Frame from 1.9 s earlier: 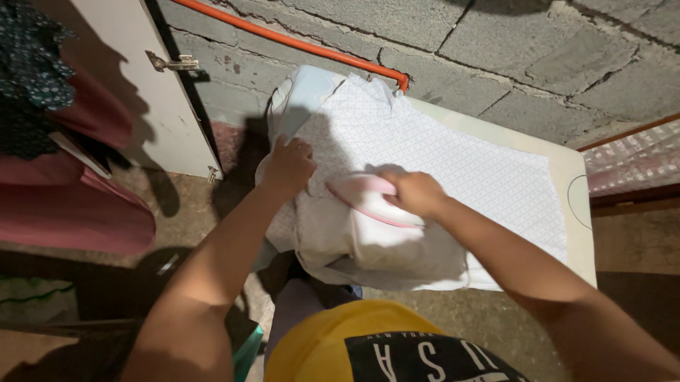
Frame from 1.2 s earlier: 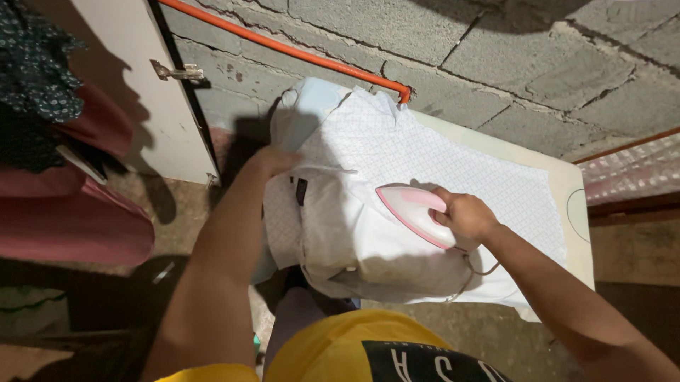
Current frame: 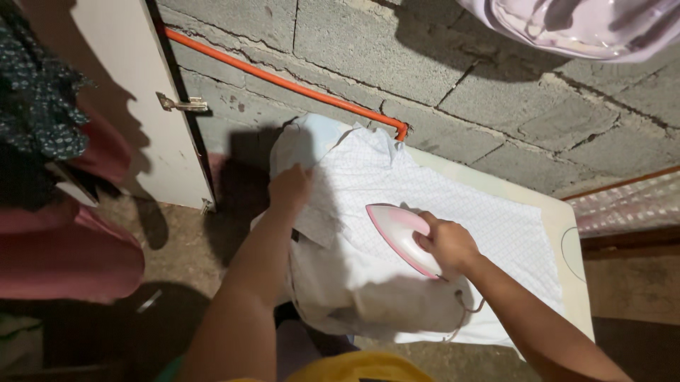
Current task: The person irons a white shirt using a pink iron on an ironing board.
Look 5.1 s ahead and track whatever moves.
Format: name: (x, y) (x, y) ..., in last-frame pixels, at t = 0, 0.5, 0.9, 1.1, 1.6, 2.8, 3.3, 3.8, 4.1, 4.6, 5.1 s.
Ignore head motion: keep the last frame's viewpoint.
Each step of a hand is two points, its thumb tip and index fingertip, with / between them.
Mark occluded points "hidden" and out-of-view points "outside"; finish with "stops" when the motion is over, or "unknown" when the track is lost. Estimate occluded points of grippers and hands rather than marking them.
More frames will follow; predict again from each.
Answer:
pink and white iron: (407, 240) (375, 212) (351, 183) (352, 200) (333, 193) (375, 205) (333, 211) (404, 255) (389, 261) (371, 255) (372, 251)
left hand: (312, 170)/(301, 169) (325, 153)/(321, 155) (304, 182)/(298, 179) (303, 187)/(294, 185) (299, 193)/(293, 191) (305, 236)/(304, 234) (306, 232)/(304, 233) (303, 229)/(301, 232) (304, 229)/(301, 232) (304, 226)/(301, 229) (315, 234)/(310, 224)
right hand: (413, 239)/(413, 216) (380, 205)/(385, 188) (360, 176)/(366, 161) (360, 195)/(359, 174) (342, 190)/(334, 170) (386, 204)/(381, 183) (342, 204)/(338, 176) (414, 252)/(407, 234) (402, 263)/(395, 241) (382, 255)/(376, 233) (382, 250)/(382, 229)

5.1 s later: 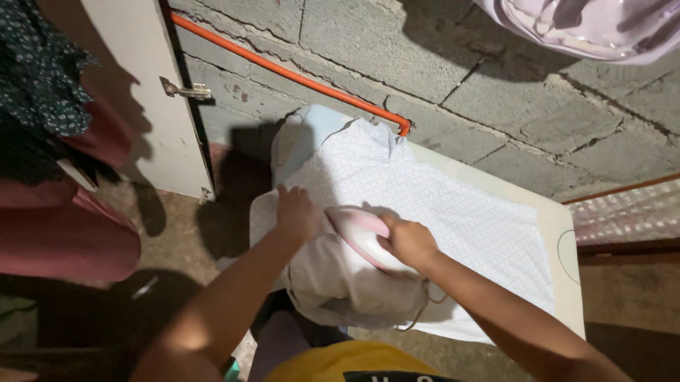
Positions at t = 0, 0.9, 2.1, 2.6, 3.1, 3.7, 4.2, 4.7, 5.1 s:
pink and white iron: (369, 239) (346, 165) (409, 232) (380, 244) (365, 246) (450, 271) (348, 220) (343, 192) (344, 172)
left hand: (313, 220)/(309, 209) (307, 216)/(303, 211) (313, 224)/(317, 218) (299, 229)/(296, 233) (305, 213)/(301, 215) (334, 228)/(335, 226) (306, 180)/(299, 173) (286, 185)/(278, 184) (289, 188)/(279, 176)
right hand: (379, 238)/(380, 217) (356, 154)/(359, 141) (422, 232)/(419, 214) (393, 247)/(389, 226) (374, 247)/(376, 229) (461, 273)/(466, 256) (360, 217)/(356, 195) (352, 183)/(352, 165) (351, 161)/(359, 150)

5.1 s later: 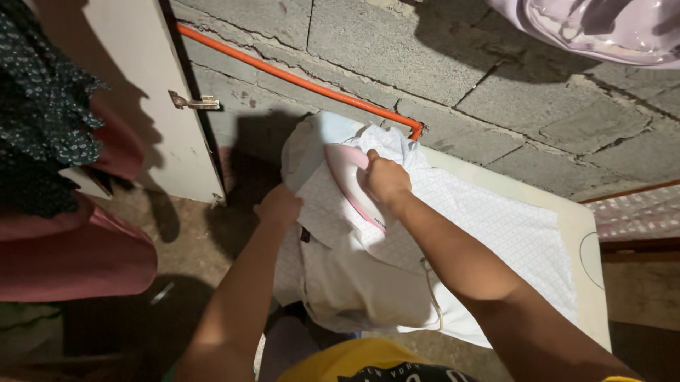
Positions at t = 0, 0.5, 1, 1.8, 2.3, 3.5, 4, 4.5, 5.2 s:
pink and white iron: (356, 185) (339, 199) (366, 198) (403, 261) (364, 263) (454, 221) (444, 208) (438, 203) (489, 252)
left hand: (300, 201)/(289, 188) (303, 202)/(289, 198) (320, 219)/(316, 205) (308, 244)/(308, 240) (306, 243)/(308, 238) (340, 149)/(333, 151) (336, 153)/(332, 154) (334, 154)/(331, 154) (373, 238)/(368, 217)
right hand: (363, 173)/(370, 161) (351, 195)/(346, 171) (376, 187)/(380, 173) (416, 264)/(411, 242) (376, 262)/(374, 241) (460, 211)/(471, 204) (455, 203)/(464, 193) (449, 198)/(460, 185) (500, 248)/(508, 233)

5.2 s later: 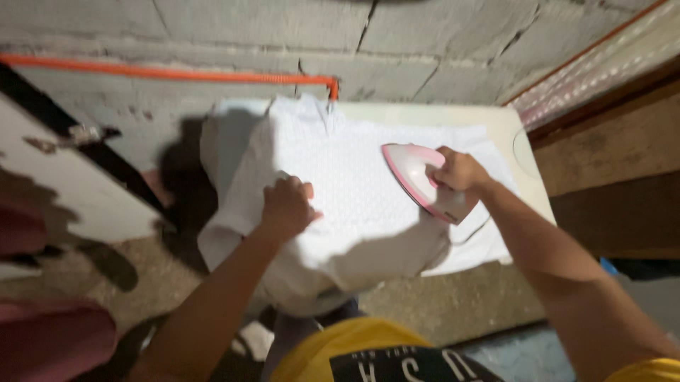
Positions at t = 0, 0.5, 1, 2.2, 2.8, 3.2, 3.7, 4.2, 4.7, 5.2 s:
pink and white iron: (427, 180) (403, 223) (357, 229) (367, 224) (400, 205) (472, 201) (513, 208) (401, 194) (460, 204) (496, 206)
left hand: (312, 209)/(300, 190) (270, 237)/(272, 228) (253, 249)/(251, 244) (268, 218)/(268, 213) (347, 188)/(355, 178) (383, 193)/(386, 192) (382, 192)/(378, 189) (358, 129)/(355, 129) (353, 117)/(346, 111) (416, 119)/(399, 116)
right hand: (434, 173)/(439, 156) (418, 224)/(411, 207) (371, 230)/(362, 211) (377, 220)/(364, 201) (414, 196)/(419, 174) (483, 187)/(491, 179) (526, 194)/(540, 191) (414, 189)/(417, 172) (475, 198)/(479, 187) (502, 199)/(511, 193)

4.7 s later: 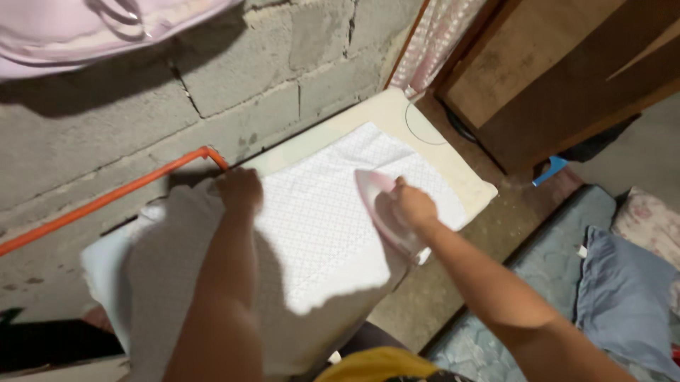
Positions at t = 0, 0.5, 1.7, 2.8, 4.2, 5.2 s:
pink and white iron: (389, 212) (419, 198) (406, 146) (546, 126) (611, 185) (556, 178)
white patterned shirt: (282, 255) (288, 248) (293, 249) (281, 254) (276, 243) (281, 238)
left hand: (252, 183)/(243, 181) (311, 153)/(296, 157) (302, 159)/(291, 168) (294, 168)/(286, 159) (439, 170)/(445, 168) (365, 120)/(362, 118)
right hand: (398, 201)/(397, 187) (418, 190)/(427, 177) (410, 138)/(415, 124) (551, 131)/(565, 125) (621, 193)/(631, 189) (570, 184)/(578, 174)

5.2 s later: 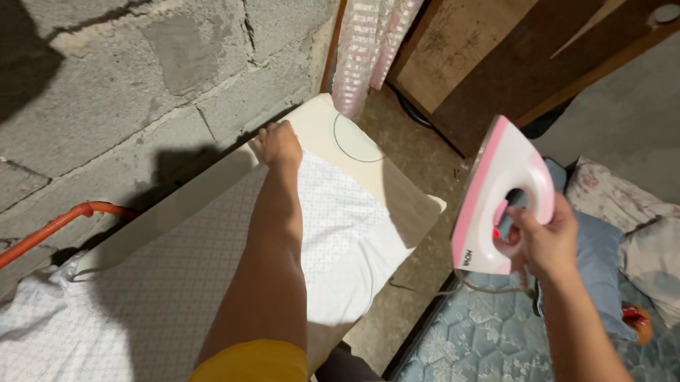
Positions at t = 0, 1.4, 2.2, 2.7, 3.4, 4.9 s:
pink and white iron: (499, 202) (329, 162) (269, 281) (330, 169) (233, 265) (173, 322)
white patterned shirt: (207, 286) (189, 330) (177, 341) (195, 327) (222, 311) (215, 317)
left hand: (292, 133)/(289, 130) (335, 164)/(335, 166) (224, 192)/(220, 178) (226, 224)/(221, 212) (50, 300)/(4, 303) (47, 309)/(50, 323)
right hand: (514, 208)/(522, 197) (341, 133)/(339, 140) (245, 261)/(261, 241) (321, 150)/(336, 139) (230, 259)/(221, 231) (164, 319)/(175, 288)

